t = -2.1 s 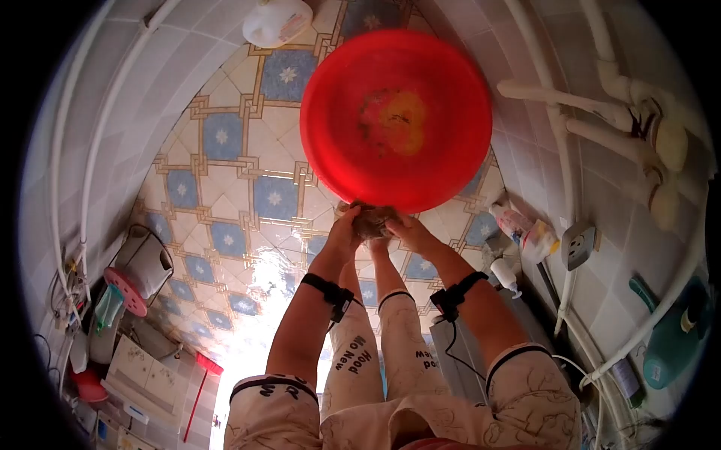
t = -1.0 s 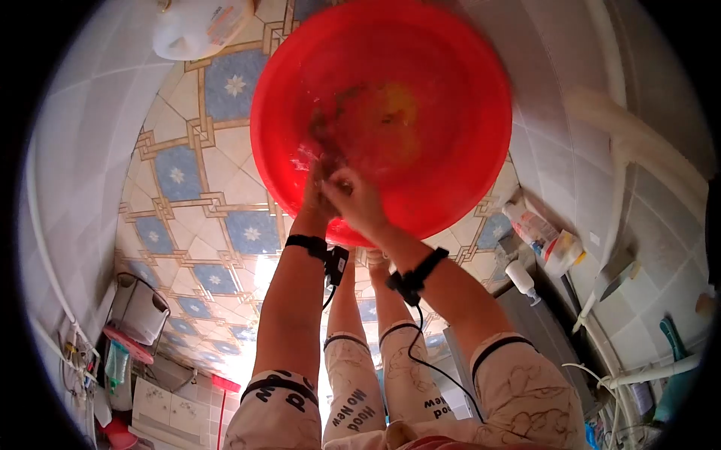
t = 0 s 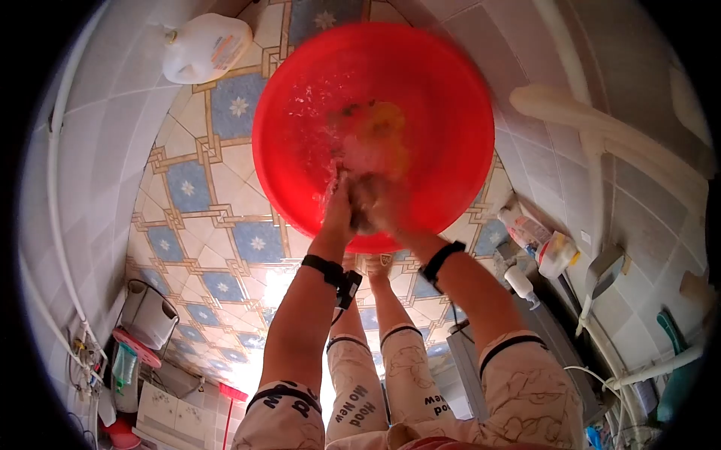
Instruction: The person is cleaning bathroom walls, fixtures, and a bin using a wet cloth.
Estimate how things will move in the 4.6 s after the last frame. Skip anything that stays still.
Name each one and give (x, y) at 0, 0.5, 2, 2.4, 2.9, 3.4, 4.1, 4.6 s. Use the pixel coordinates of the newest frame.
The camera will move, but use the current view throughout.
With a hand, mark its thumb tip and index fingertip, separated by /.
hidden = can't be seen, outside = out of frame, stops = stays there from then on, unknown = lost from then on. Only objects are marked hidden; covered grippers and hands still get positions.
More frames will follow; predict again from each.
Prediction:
brown cleaning cloth: (363, 200) (349, 196) (329, 375) (313, 391) outside outside outside hidden
left hand: (345, 171)/(364, 170) (317, 191)/(337, 194) (339, 376)/(335, 365) (309, 391)/(314, 380) outside outside outside unknown
right hand: (360, 193)/(371, 190) (346, 210)/(348, 199) (345, 405)/(343, 391) (328, 407)/(322, 388) outside outside outside unknown

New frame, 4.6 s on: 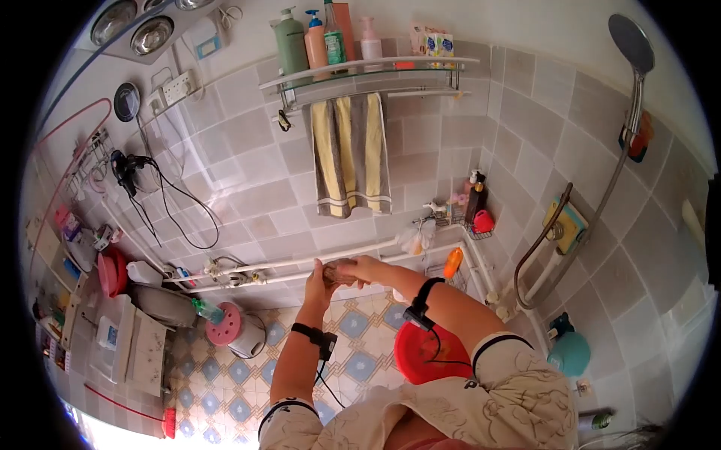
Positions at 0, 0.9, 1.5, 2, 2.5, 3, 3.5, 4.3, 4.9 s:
brown cleaning cloth: (336, 273) (319, 167) (330, 123) (344, 156) (349, 148) (354, 224) (447, 242) (492, 264) (524, 233)
yellow and gray striped towel: (349, 155) (348, 149) (390, 131) (405, 138) (409, 137) (398, 136) stops
left hand: (320, 258)/(333, 261) (329, 137)/(327, 142) (335, 91)/(338, 100) (355, 128)/(357, 135) (358, 120)/(365, 117) (366, 200)/(370, 210) (439, 215)/(441, 220) (482, 273)/(498, 264) (535, 195)/(534, 212)
right hand: (337, 267)/(343, 271) (379, 139)/(390, 132) (451, 68)/(448, 77) (456, 101)/(457, 112) (464, 93)/(463, 98) (430, 135)/(432, 136) (464, 248)/(470, 244) (508, 242)/(511, 237) (580, 268)/(584, 269)

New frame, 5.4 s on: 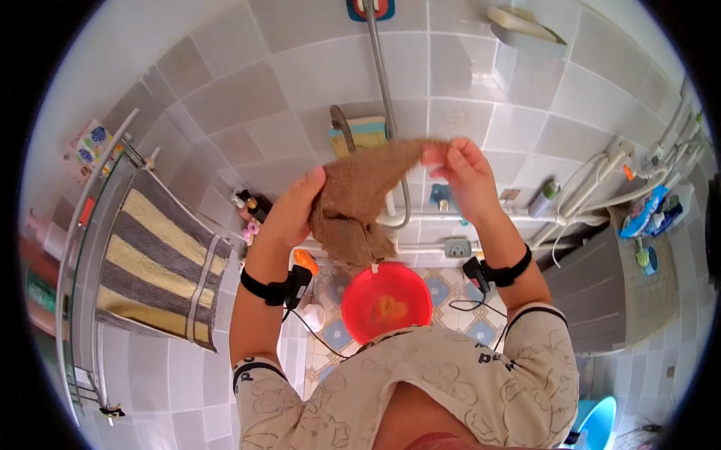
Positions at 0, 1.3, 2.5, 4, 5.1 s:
brown cleaning cloth: (358, 202) (370, 261) (367, 287) (414, 258) (382, 241)
teal plastic water scoop: (476, 199) (476, 199) (506, 194) (505, 239) (505, 239)
left hand: (317, 160)/(340, 166) (363, 251)/(366, 238) (345, 263)/(354, 261) (395, 262)/(401, 257) (328, 240)/(335, 233)
right hand: (447, 149)/(437, 149) (387, 259)/(386, 257) (526, 200)/(514, 204) (436, 277)/(432, 272) (424, 219)/(416, 212)

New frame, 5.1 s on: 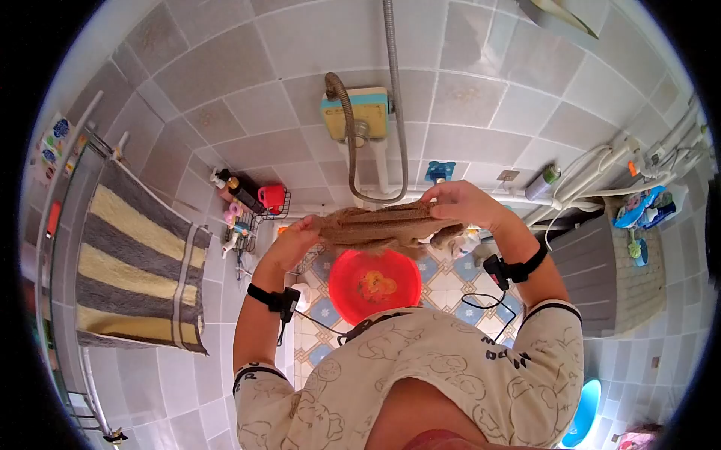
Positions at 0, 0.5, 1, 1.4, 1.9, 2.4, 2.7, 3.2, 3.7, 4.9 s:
brown cleaning cloth: (383, 228) (403, 242) (394, 212) (400, 235) (448, 252) (482, 237) (512, 235) (510, 222) (429, 209) (496, 187)
chrome handheld shower head: outside outside outside outside outside outside hidden hidden (371, 73) (443, 143)
left hand: (321, 227)/(328, 218) (343, 260)/(340, 248) (338, 212)/(369, 212) (338, 237)/(331, 216) (432, 169)/(432, 183) (487, 199)/(472, 180) unknown
right hand: (434, 207)/(422, 198) (430, 194)/(422, 200) (441, 162)/(423, 162) (487, 194)/(494, 201) (469, 215)/(457, 202) (471, 231)/(468, 211) (490, 224)/(493, 206) (494, 200)/(500, 200) (439, 157)/(464, 116) (495, 221)/(510, 152)

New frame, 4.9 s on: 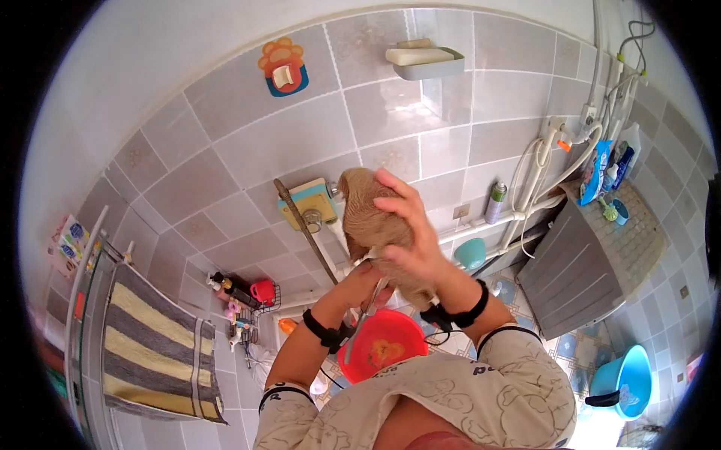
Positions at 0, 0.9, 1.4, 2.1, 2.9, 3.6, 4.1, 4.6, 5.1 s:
brown cleaning cloth: (375, 225) (404, 264) (414, 266) (416, 266) (398, 266) (420, 263) (463, 256) stops
chrome handheld shower head: (363, 208) (347, 234) (393, 190) (381, 142) (336, 125) outside outside outside outside
left hand: (392, 270)/(393, 279) (384, 267)/(384, 289) (373, 236)/(386, 244) (391, 259)/(378, 261) (372, 181)/(362, 178) (236, 4)/(240, 0) (261, 7)/(258, 0) (268, 4)/outside (276, 22)/(270, 14)
right hand: (384, 248)/(377, 198) (361, 223)/(355, 206) (390, 222)/(388, 208) (388, 226)/(378, 217) (380, 230)/(374, 215) (438, 230)/(416, 233) (482, 224)/(457, 224) (485, 220)/(460, 225) (478, 222)/(456, 224)

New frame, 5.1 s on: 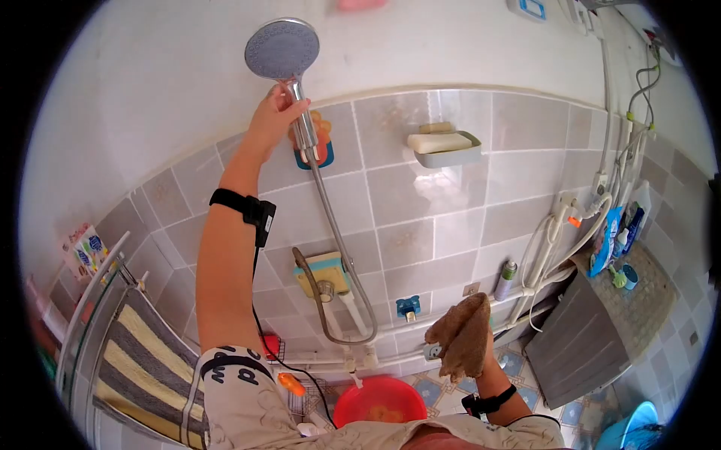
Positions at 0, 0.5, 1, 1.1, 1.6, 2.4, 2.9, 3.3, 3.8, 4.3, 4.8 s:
brown cleaning cloth: (462, 335) (467, 343) (478, 401) (496, 406) (603, 374) (612, 248) (579, 222) (603, 222) (571, 213) (588, 231) (657, 311)
left hand: (306, 97)/(302, 87) (331, 146)/(314, 135) (499, 373)/(492, 394) (515, 383)/(506, 399) (575, 404)/(590, 389) (549, 289)/(551, 282) (554, 269)/(554, 264) (566, 225)/(560, 217) (566, 235)/(558, 217) (565, 226)/(563, 219) (572, 255)/(568, 253)
right hand: (482, 305)/(461, 307) (485, 318)/(467, 312) (501, 379)/(497, 365) (516, 386)/(513, 373) (619, 358)/(615, 348) (629, 228)/(616, 219) (583, 211)/(590, 212) (604, 224)/(607, 215) (559, 205)/(560, 203) (588, 242)/(591, 237) (641, 295)/(648, 285)

